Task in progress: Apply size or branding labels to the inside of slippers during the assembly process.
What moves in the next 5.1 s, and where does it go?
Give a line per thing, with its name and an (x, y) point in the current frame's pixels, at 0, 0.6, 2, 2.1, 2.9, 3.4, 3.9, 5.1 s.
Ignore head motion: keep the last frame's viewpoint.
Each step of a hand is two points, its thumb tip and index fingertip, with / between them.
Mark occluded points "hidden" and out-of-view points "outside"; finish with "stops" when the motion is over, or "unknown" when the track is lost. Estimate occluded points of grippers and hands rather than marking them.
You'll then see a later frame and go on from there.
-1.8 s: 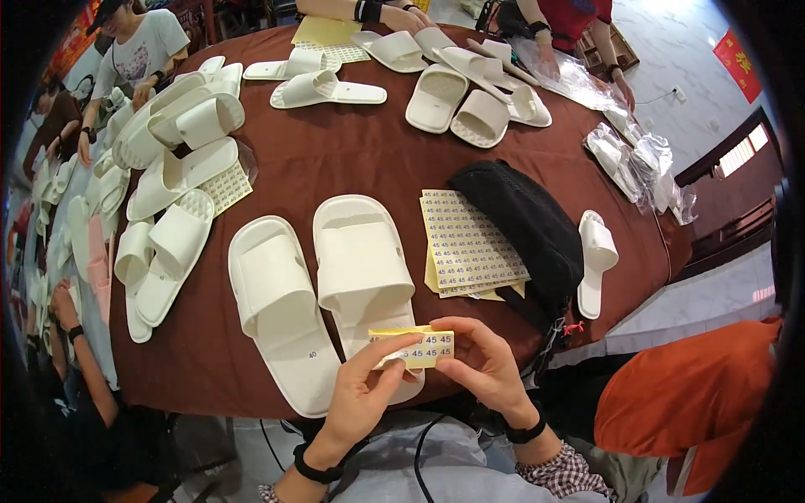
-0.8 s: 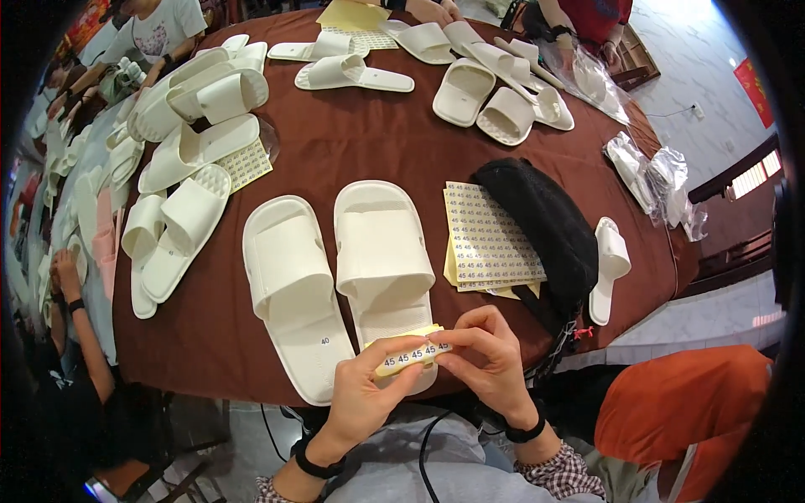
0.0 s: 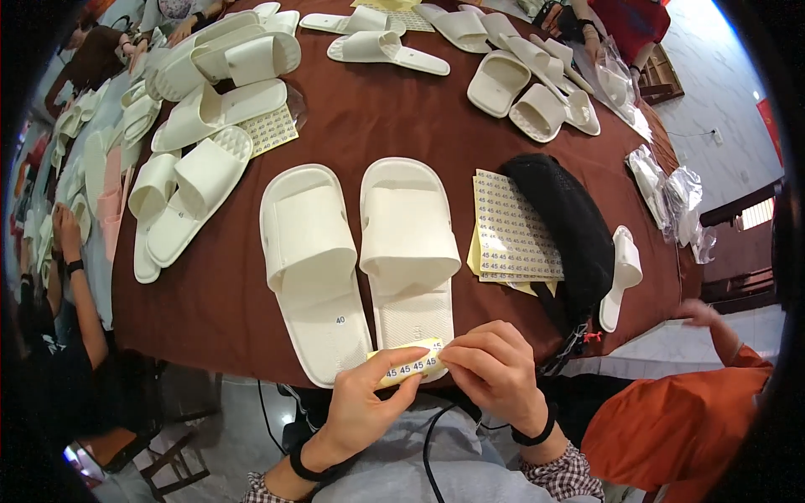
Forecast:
small size 45 sticker: (436, 348) (418, 305) (415, 307) (414, 306) (421, 300) (421, 304) stops
left hand: (419, 379)/(421, 351) (409, 395)/(423, 376) (408, 394)/(422, 375) (408, 394)/(422, 374) (406, 388)/(420, 367) (402, 390)/(422, 374) (403, 384)/(420, 365) (395, 373)/(379, 336)
right hand: (449, 364)/(448, 354) (431, 310)/(433, 301) (435, 318)/(430, 308) (438, 326)/(431, 311) (447, 330)/(427, 302) (443, 347)/(416, 315) (448, 346)/(431, 318) (430, 367)/(428, 334)

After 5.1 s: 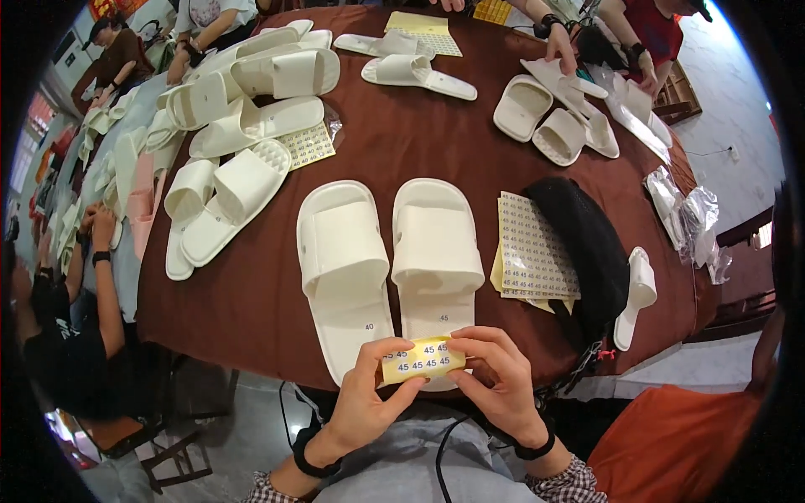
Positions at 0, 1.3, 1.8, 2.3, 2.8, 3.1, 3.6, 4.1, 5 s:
yellow strip of size 45 stickers: (421, 358) (418, 383) (415, 398) (414, 399) (414, 401) (414, 402) (407, 405) (427, 397) (457, 363)
small size 45 sticker: hidden (409, 379) (374, 339) (367, 326) stops
left hand: (417, 379)/(404, 343) (419, 408)/(411, 364) (397, 409)/(397, 362) (397, 410)/(401, 366) unknown
right hand: (450, 375)/(450, 343) (432, 398)/(426, 385) (399, 342)/(395, 335) (398, 346)/(393, 332) (413, 360)/(390, 329) (411, 360)/(387, 324) (411, 369)/(387, 335) (404, 422)/(389, 351) (465, 360)/(448, 326)

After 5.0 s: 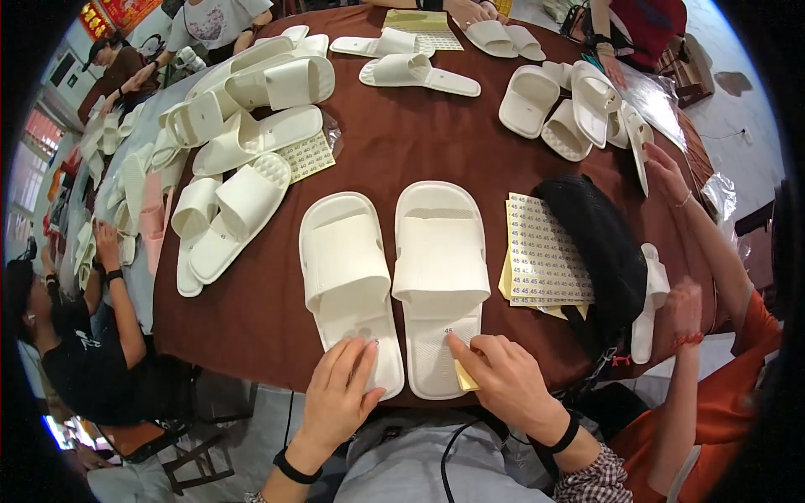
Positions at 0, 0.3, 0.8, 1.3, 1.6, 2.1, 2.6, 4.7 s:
yellow strip of size 45 stickers: (465, 375) (457, 368) (472, 287) (464, 261) (547, 259) (548, 255) (491, 303) (442, 385)
white left slipper with flat insole: (348, 288) (348, 288) (348, 288) (351, 298) (347, 316) (392, 327) (379, 343) (143, 191)
white right slipper with flat insole: (440, 285) (440, 285) (440, 285) (441, 301) (491, 288) (493, 251) (433, 291) (151, 202)
small size 45 sticker: (448, 331) (448, 331) (448, 331) (439, 338) (472, 334) (457, 293) hidden hidden
small size 45 sticker: (373, 342) (373, 342) (373, 342) (370, 345) (395, 319) hidden hidden hidden
left hand: (380, 389)/(371, 347) (382, 386)/(373, 343) (348, 369)/(344, 340) (356, 293)/(367, 241) (327, 324)/(305, 261) (379, 392)/(329, 323) (415, 385)/(361, 325) (163, 242)/(148, 221)
right hand: (474, 370)/(456, 338) (470, 370)/(453, 333) (474, 302)/(462, 261) (449, 303)/(446, 227) (513, 303)/(533, 212) (505, 273)/(561, 202) (451, 328)/(491, 257) (445, 385)/(427, 354)

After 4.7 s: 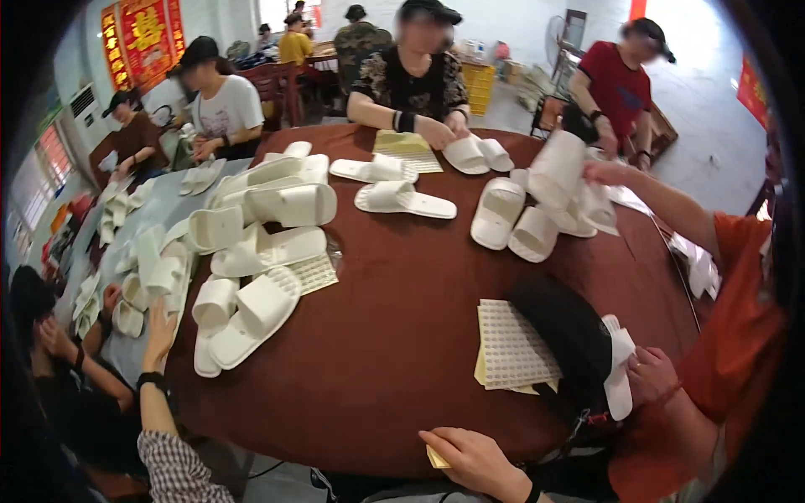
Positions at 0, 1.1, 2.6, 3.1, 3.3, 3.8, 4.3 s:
yellow strip of size 45 stickers: (436, 456) (498, 437) (505, 432) (503, 432) (503, 432) (507, 433) (490, 442)
white left slipper with flat insole: (161, 267) (177, 291) stops
white right slipper with flat insole: (167, 279) (182, 307) stops
white left slipper with bumpy insole: (497, 214) (497, 214) (413, 356) (397, 372) stops
white right slipper with bumpy insole: (533, 234) (533, 234) (533, 234) (533, 234) (433, 250) (435, 308) (455, 369)
left hand: (176, 319)/(163, 296) (502, 276)/(500, 250) (401, 393)/(408, 351) (425, 311)/(473, 262) (446, 289)/(459, 265) (379, 318)/(392, 306) (383, 384)/(408, 366)
right hand: (440, 458)/(423, 431) (492, 439)/(499, 416) (496, 430)/(505, 413) (494, 430)/(503, 412) (493, 430)/(503, 411) (495, 430)/(505, 413) (475, 437)/(476, 419)

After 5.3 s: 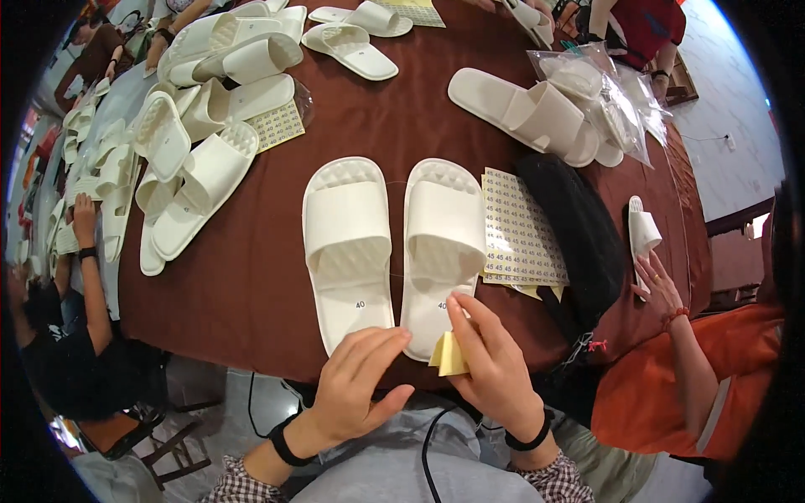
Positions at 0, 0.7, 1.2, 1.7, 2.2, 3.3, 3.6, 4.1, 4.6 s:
yellow strip of size 45 stickers: (449, 355) (438, 354) (433, 367) (424, 350) (422, 351) (434, 369) stops
left hand: (414, 388)/(407, 332) (413, 376)/(407, 319) (429, 386)/(430, 343) (420, 370)/(420, 337) (415, 364)/(417, 338) (414, 378)/(422, 358) (417, 384)/(428, 369) stops
right hand: (452, 360)/(452, 298) (464, 363)/(472, 350) (461, 366)/(467, 362) (448, 365)/(456, 331) (444, 362)/(451, 341) (462, 315)/(466, 309) (457, 314)/(457, 304) (461, 333)/(452, 309) (467, 339)/(453, 310)

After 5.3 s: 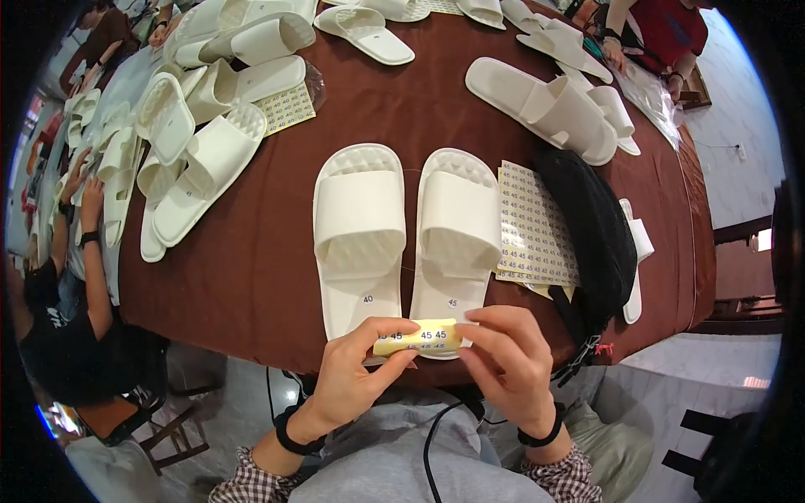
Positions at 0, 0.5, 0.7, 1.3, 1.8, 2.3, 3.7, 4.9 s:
yellow strip of size 45 stickers: (416, 337) (403, 354) (396, 356) (395, 362) (403, 363) (401, 363) (442, 343) (497, 260)
small size 45 sticker: hidden hidden (415, 349) (383, 301) (383, 302) (384, 298) hidden hidden
left hand: (410, 352)/(412, 324) (402, 367)/(402, 347) (395, 369)/(396, 348) (384, 378)/(387, 360) (390, 380)/(396, 359) (389, 380)/(390, 362) (378, 361)/(351, 304) (375, 351)/(363, 304)
right hand: (465, 349)/(465, 327) (433, 360)/(437, 346) (427, 360)/(431, 348) (394, 306)/(394, 300) (404, 317)/(395, 304) (417, 338)/(388, 300) (454, 345)/(446, 298) (488, 286)/(490, 242)

